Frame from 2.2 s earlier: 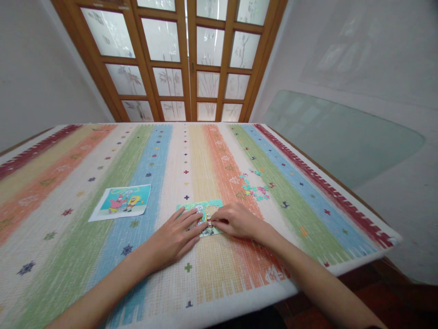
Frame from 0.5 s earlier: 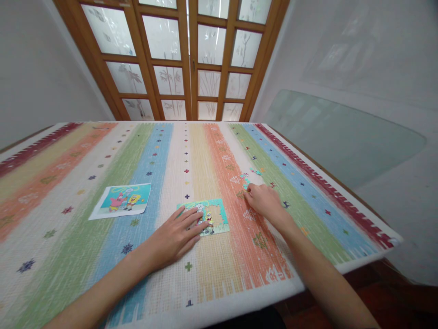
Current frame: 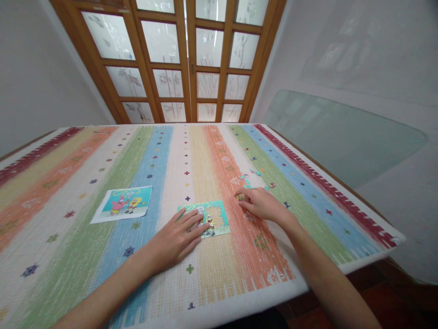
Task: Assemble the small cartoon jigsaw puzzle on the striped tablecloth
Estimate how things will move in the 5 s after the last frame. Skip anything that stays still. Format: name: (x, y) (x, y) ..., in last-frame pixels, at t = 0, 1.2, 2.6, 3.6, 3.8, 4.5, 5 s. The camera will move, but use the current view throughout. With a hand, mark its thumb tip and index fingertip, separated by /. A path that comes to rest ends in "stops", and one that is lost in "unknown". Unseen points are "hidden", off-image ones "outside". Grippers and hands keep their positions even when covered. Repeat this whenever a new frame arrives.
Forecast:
yellow jigsaw piece: (240, 196) (235, 203) (214, 216) stops
right hand: (240, 202)/(235, 198) (236, 204)/(236, 204) (215, 217)/(215, 218) stops

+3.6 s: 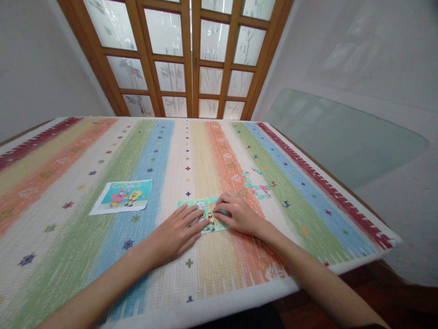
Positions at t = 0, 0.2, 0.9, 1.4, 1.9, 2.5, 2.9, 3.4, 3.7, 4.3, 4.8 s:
right hand: (214, 214)/(214, 216) (214, 216)/(214, 217) (215, 215)/(213, 218) (217, 214)/(213, 216) (216, 214)/(214, 215) (220, 206)/(214, 208) (245, 184)/(239, 184) (270, 191)/(266, 187) (271, 191)/(268, 189) (269, 190)/(267, 189) (266, 189)/(268, 189)

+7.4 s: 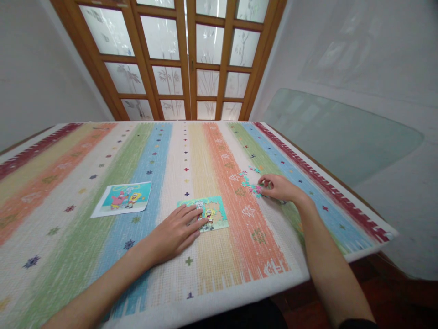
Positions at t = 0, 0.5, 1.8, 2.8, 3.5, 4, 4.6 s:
right hand: (258, 190)/(258, 187) (262, 181)/(256, 176) (259, 199)/(257, 197) (263, 180)/(254, 179) (269, 190)/(271, 197) (265, 188)/(263, 187) (260, 188)/(261, 190)

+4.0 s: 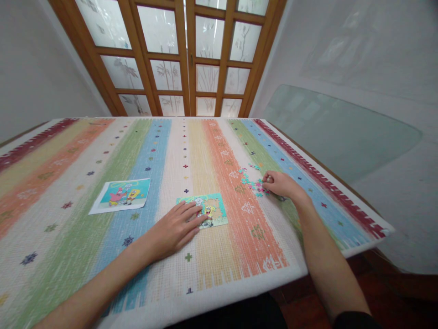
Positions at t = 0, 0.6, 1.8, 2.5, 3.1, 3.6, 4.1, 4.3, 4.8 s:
yellow and teal jigsaw piece: hidden hidden (256, 169) (257, 174) (243, 173) (214, 212) stops
right hand: (264, 185)/(263, 184) (259, 185)/(261, 186) (257, 174)/(253, 171) (259, 176)/(258, 176) (247, 177)/(242, 176) (214, 212)/(215, 213) stops

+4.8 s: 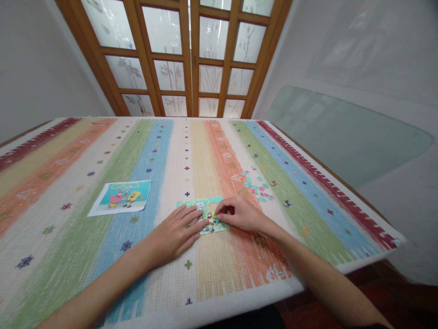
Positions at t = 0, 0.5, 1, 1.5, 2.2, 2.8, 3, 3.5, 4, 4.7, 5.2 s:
teal jigsaw piece: hidden hidden hidden hidden hidden (265, 185) (265, 185) (267, 186) (235, 197) (218, 218) (219, 217)
right hand: (218, 217)/(215, 219) (218, 218)/(216, 219) (217, 222)/(216, 221) (215, 221)/(215, 222) (217, 222)/(217, 223) (267, 183)/(266, 182) (266, 187)/(266, 185) (267, 188)/(270, 188) (236, 200)/(238, 198) (221, 219)/(219, 221) (221, 219)/(219, 221)

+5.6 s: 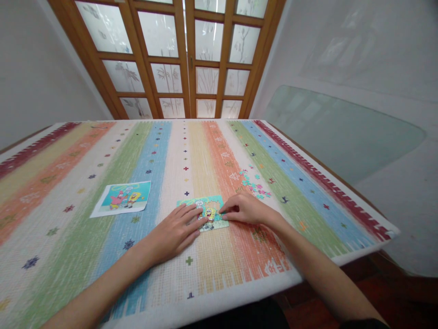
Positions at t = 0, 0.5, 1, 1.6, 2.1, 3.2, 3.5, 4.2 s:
right hand: (222, 219)/(218, 216) (221, 215)/(225, 214) (219, 216)/(224, 216) (224, 218)/(228, 214) (224, 225)/(219, 198) (224, 231)/(219, 195) (224, 228)/(218, 199) (267, 189)/(269, 193)

